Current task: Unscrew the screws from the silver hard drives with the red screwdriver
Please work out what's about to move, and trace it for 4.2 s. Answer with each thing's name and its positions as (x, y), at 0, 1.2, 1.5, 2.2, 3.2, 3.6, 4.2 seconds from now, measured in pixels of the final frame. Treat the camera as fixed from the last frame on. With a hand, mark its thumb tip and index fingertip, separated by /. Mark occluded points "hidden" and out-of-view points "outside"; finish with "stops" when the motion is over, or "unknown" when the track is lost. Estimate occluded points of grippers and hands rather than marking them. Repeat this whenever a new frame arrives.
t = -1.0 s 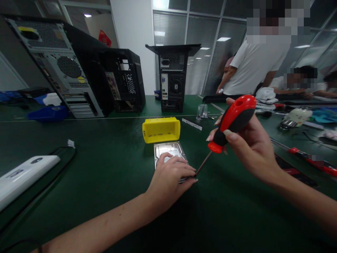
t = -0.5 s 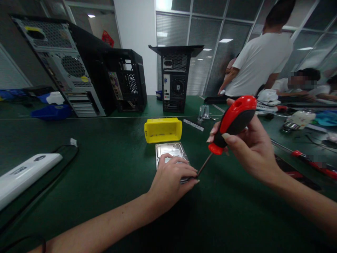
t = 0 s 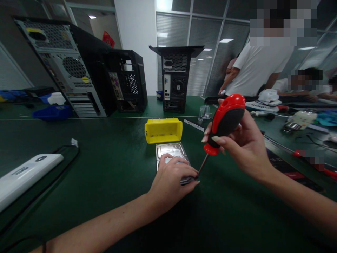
red and black screwdriver: (219, 134) (215, 131) (215, 129) (214, 130) (208, 130) stops
right hand: (212, 140)/(221, 110) (198, 132)/(202, 123) (203, 130)/(204, 110) (204, 128)/(203, 117) (201, 130)/(199, 110) (198, 136)/(202, 116) (201, 136)/(199, 114)

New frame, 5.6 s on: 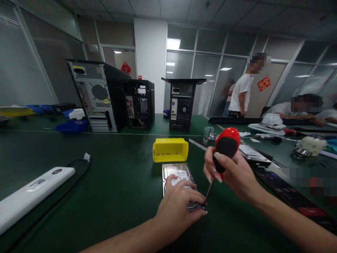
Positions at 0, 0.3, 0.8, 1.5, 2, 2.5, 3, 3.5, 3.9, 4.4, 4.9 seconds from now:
red and black screwdriver: (222, 159) (223, 159) (228, 161) (224, 159) (224, 160) (225, 162) (226, 162) (230, 166) (227, 163) (227, 164) (224, 163)
right hand: (216, 155)/(213, 159) (238, 140)/(212, 141) (248, 138)/(226, 133) (236, 139)/(222, 133) (238, 140)/(221, 132) (235, 146)/(223, 137) (239, 142)/(218, 135) (226, 153)/(225, 142) (244, 141)/(225, 136) (242, 148)/(224, 139) (237, 152)/(223, 136)

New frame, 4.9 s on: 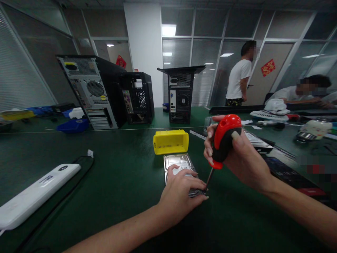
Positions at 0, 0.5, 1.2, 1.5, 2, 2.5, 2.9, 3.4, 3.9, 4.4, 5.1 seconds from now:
red and black screwdriver: (221, 148) (223, 149) (219, 146) (217, 144) (215, 142) (214, 143) (214, 141) (217, 143) (212, 140) (212, 141) (210, 142)
left hand: (208, 200)/(210, 194) (208, 199)/(210, 193) (207, 198)/(210, 193) (207, 197)/(210, 192) (205, 194)/(208, 188) (204, 193)/(208, 188) (204, 194)/(207, 189) (202, 193)/(207, 187) (203, 190)/(206, 186) stops
right hand: (234, 136)/(220, 121) (225, 140)/(218, 123) (221, 137)/(219, 115) (219, 136)/(216, 114) (212, 135)/(215, 116) (211, 132)/(217, 107) (219, 122)/(214, 110) (213, 127)/(223, 117) (221, 120)/(210, 115) (219, 122)/(209, 118) (221, 121)/(201, 120)

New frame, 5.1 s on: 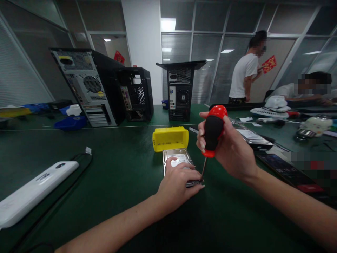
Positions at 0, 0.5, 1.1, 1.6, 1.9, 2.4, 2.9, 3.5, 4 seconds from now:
red and black screwdriver: (211, 138) (213, 142) (214, 138) (210, 138) (213, 139) (210, 137) (213, 138) (211, 145) (214, 143)
right hand: (223, 116)/(203, 116) (222, 125)/(211, 128) (221, 119)/(210, 120) (220, 119)/(207, 116) (208, 126)/(213, 119) (212, 124)/(211, 110) (219, 118)/(214, 102) (216, 136)/(211, 108) (217, 132)/(212, 106)

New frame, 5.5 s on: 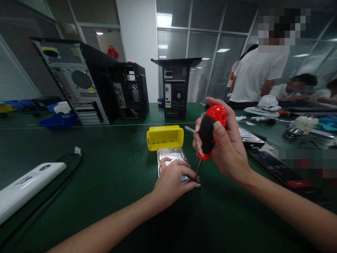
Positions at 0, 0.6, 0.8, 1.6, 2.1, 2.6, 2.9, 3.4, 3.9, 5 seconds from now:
right hand: (213, 124)/(207, 100) (209, 129)/(208, 104) (208, 131)/(210, 106) (203, 137)/(204, 110) (202, 139)/(204, 111) (211, 121)/(212, 118) (222, 113)/(205, 116) (213, 123)/(204, 124) (216, 117)/(201, 120) (228, 118)/(201, 116)

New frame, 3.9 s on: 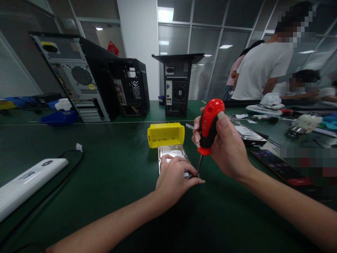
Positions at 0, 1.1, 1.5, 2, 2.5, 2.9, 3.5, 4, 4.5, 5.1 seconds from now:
right hand: (220, 113)/(203, 116) (232, 113)/(204, 112) (232, 113)/(202, 112) (231, 116)/(202, 114) (228, 117)/(201, 113) (228, 117)/(201, 113) (224, 118)/(207, 116) (225, 117)/(211, 117) (224, 118)/(209, 116) (224, 121)/(210, 118)

